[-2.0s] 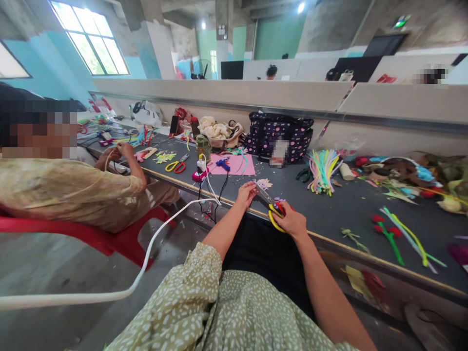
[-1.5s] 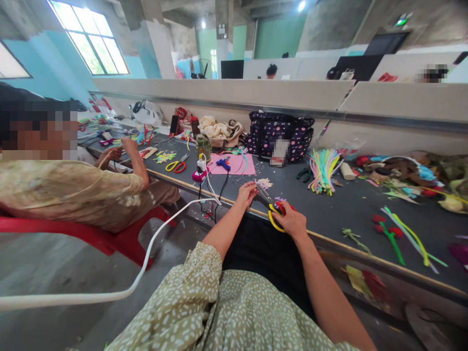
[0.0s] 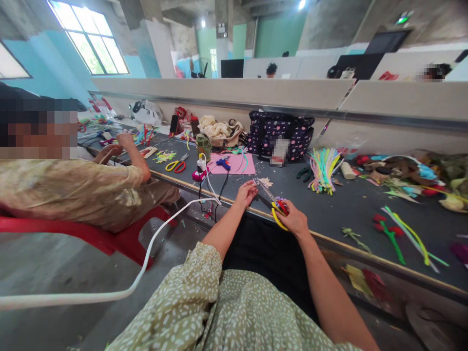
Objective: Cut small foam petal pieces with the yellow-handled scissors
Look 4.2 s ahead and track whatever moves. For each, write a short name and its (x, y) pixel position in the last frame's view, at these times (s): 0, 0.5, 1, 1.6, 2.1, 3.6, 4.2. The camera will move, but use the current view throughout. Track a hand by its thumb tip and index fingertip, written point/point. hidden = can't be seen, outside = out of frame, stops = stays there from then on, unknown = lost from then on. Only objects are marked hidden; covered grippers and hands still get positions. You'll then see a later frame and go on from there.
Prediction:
left hand: (257, 185)/(254, 182) (257, 185)/(254, 183) (256, 184)/(254, 183) (263, 188)/(263, 187) (267, 195)/(266, 194) (253, 183)/(252, 179) (251, 183)/(248, 175)

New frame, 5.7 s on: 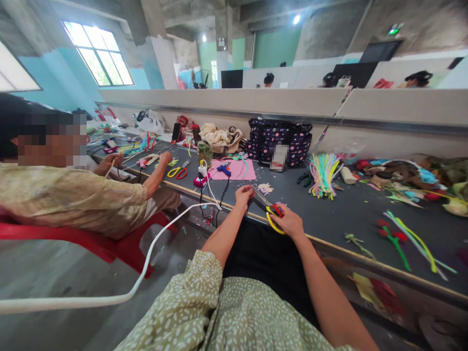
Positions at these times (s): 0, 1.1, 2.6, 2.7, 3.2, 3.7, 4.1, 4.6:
scissors with yellow and red handles: (269, 209) (268, 210) (268, 210) (268, 211) (268, 210) (269, 209) (271, 206) (279, 205)
right hand: (270, 214)/(275, 208) (269, 216)/(275, 207) (268, 216)/(275, 208) (268, 216)/(275, 208) (269, 216)/(275, 208) (271, 214)/(275, 207) (270, 213)/(277, 207) (279, 211)/(284, 208)

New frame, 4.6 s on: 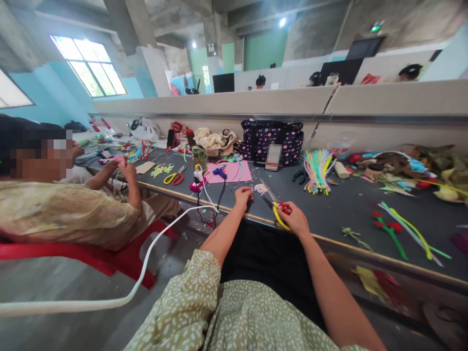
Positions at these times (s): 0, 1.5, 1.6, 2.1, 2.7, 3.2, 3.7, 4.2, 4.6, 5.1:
scissors with yellow and red handles: (276, 204) hidden (288, 201) (286, 201) (286, 201) (274, 205) (269, 211) stops
small foam petal piece: hidden hidden hidden hidden (274, 201) (254, 187) stops
left hand: (254, 190)/(251, 189) (274, 203)/(274, 202) (274, 203)/(275, 203) (271, 198)/(272, 199) (274, 200)/(276, 201) (255, 187)/(254, 185) stops

